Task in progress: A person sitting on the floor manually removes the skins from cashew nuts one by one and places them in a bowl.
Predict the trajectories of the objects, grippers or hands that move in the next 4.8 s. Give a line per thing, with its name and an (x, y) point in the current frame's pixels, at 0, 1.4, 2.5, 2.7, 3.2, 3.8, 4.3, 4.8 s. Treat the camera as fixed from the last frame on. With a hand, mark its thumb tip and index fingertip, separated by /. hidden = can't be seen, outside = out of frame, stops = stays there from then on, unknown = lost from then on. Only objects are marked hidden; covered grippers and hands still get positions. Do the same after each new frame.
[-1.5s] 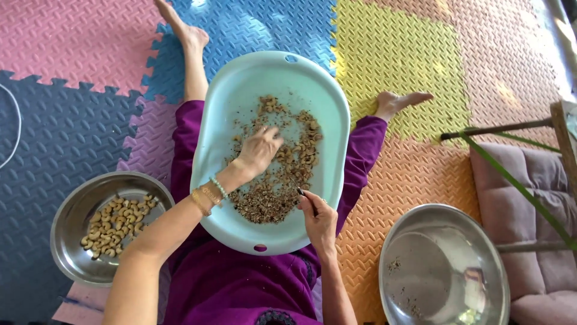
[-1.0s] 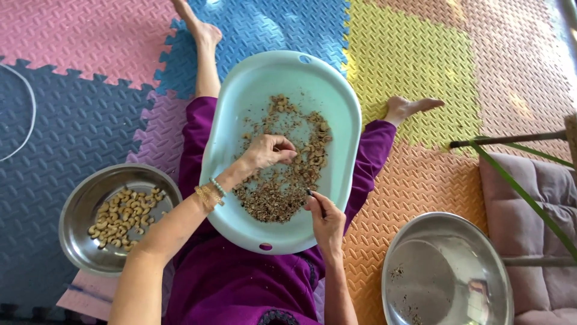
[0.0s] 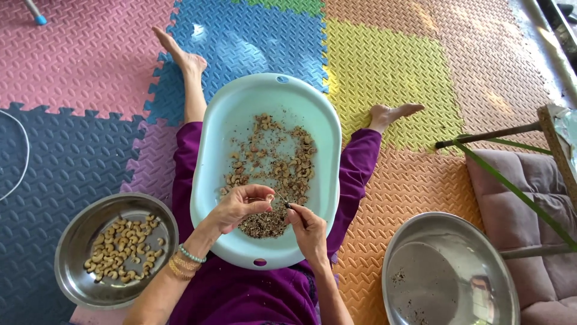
small black-handled knife: (288, 206) (286, 204) (282, 212) (281, 213) (281, 213) (281, 215) (278, 209) (284, 211)
right hand: (289, 212)/(286, 207) (288, 210)/(284, 204) (283, 220)/(284, 208) (281, 220)/(283, 209) (282, 219)/(284, 208) (280, 223)/(281, 211) (281, 216)/(282, 205) (286, 219)/(286, 207)

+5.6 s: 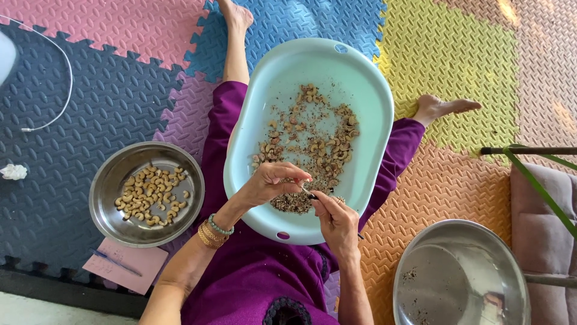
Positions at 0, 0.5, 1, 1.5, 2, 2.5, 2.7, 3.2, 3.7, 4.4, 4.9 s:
small black-handled knife: (313, 196) (312, 190) (311, 194) (311, 195) (306, 187) (307, 181) (312, 183) (310, 187) (309, 190) (309, 185) (309, 191)
cashew nut: (304, 181) (302, 181) (303, 177) (302, 179) (298, 174) (298, 170) (300, 171) (300, 175) (299, 179) (300, 176) (298, 173)
left hand: (301, 191)/(308, 178) (297, 189)/(303, 175) (297, 186)/(305, 171) (299, 188)/(305, 174) (297, 182)/(301, 166) (294, 177)/(299, 163) (294, 178)/(301, 163) (297, 185)/(302, 167) (296, 190)/(301, 173) (296, 186)/(299, 170) (296, 184)/(298, 169)
right hand: (316, 201)/(311, 193) (314, 195)/(311, 186) (315, 198)/(309, 191) (314, 199)/(309, 191) (309, 191)/(305, 182) (309, 186)/(307, 175) (314, 189)/(309, 180) (313, 192)/(309, 182) (312, 194)/(307, 188) (312, 188)/(311, 179) (311, 195)/(306, 189)

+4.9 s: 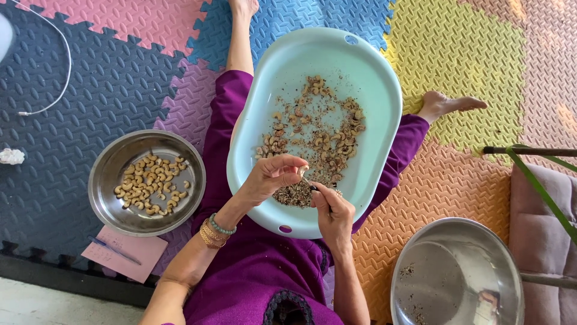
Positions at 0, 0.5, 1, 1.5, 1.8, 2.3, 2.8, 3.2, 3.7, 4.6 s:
small black-handled knife: (314, 188) (312, 189) (312, 183) (314, 175) (314, 174) (314, 174) (313, 175) (317, 166) (315, 176) (315, 184)
left hand: (300, 180)/(304, 165) (300, 184)/(303, 169) (305, 181)/(307, 165) (302, 174)/(303, 161) (302, 170)/(303, 159) (302, 167)/(303, 158) (301, 167)/(301, 159) (301, 170)/(304, 164) (299, 173)/(303, 159) (301, 176)/(304, 159)
right hand: (316, 192)/(311, 185) (314, 192)/(309, 185) (314, 186)/(312, 176) (318, 179)/(319, 172) (318, 177)/(319, 170) (316, 179)/(314, 171) (316, 180)/(317, 171) (321, 172)/(320, 163) (318, 182)/(314, 176) (318, 190)/(313, 183)

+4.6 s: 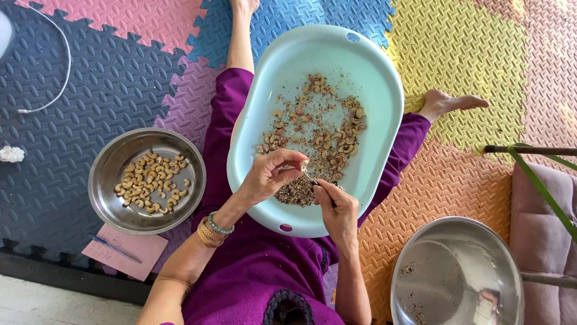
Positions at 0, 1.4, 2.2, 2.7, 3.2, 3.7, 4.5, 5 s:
small black-handled knife: (316, 182) (313, 176) (314, 180) (314, 182) (315, 180) (315, 179) (328, 184) (330, 180)
cashew nut: (304, 166) (302, 164) (304, 163) (303, 160) (305, 164) (305, 167) (316, 174) (314, 174)
left hand: (301, 174)/(305, 158) (298, 170)/(302, 158) (296, 170)/(304, 157) (299, 169)/(303, 153) (302, 172)/(305, 158) (301, 174)/(304, 161) (311, 187)/(314, 172) (310, 184)/(311, 171)
right hand: (318, 189)/(313, 181) (318, 181)/(316, 173) (318, 185)/(314, 177) (317, 187)/(313, 179) (318, 186)/(314, 178) (319, 183)/(317, 174) (312, 180)/(316, 173) (322, 173)/(317, 172)

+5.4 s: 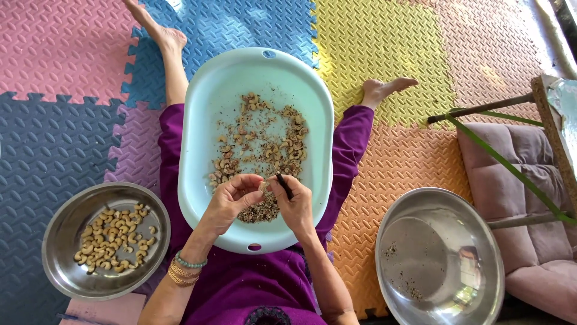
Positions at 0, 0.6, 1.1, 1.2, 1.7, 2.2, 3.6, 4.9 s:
small black-handled knife: (283, 185) (274, 195) (278, 179) (277, 179) (269, 187) (276, 191) (268, 197) (272, 192)
cashew nut: (264, 186) (257, 182) (256, 176) (253, 174) (256, 176) (256, 182) stops
left hand: (261, 194)/(260, 180) (255, 185)/(257, 177) (256, 181)/(256, 170) (254, 179)/(253, 169) (255, 183)/(255, 169) (255, 187)/(254, 174) (252, 192)/(251, 175) (249, 191)/(252, 177)
right hand: (273, 182)/(268, 181) (259, 195)/(261, 190) (272, 186)/(267, 178) (278, 186)/(270, 178) (273, 192)/(269, 184) (266, 196)/(265, 184) (272, 201)/(265, 194) (275, 198)/(269, 192)

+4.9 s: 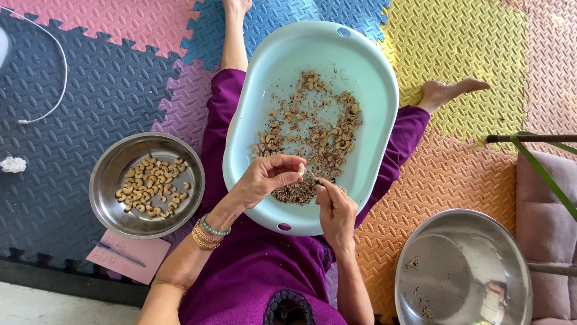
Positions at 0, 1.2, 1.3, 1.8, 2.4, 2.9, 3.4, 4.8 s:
left hand: (296, 175)/(302, 161) (299, 175)/(303, 161) (300, 172)/(302, 157) (298, 171)/(302, 157) (299, 171)/(302, 159) (299, 170)/(302, 164) (297, 170)/(298, 170) (305, 181)/(307, 179)
right hand: (320, 188)/(315, 181) (319, 184)/(316, 175) (318, 184)/(317, 176) (316, 187)/(312, 179) (313, 186)/(310, 179) (314, 186)/(314, 178) (316, 183)/(315, 176) (314, 178)/(313, 171)

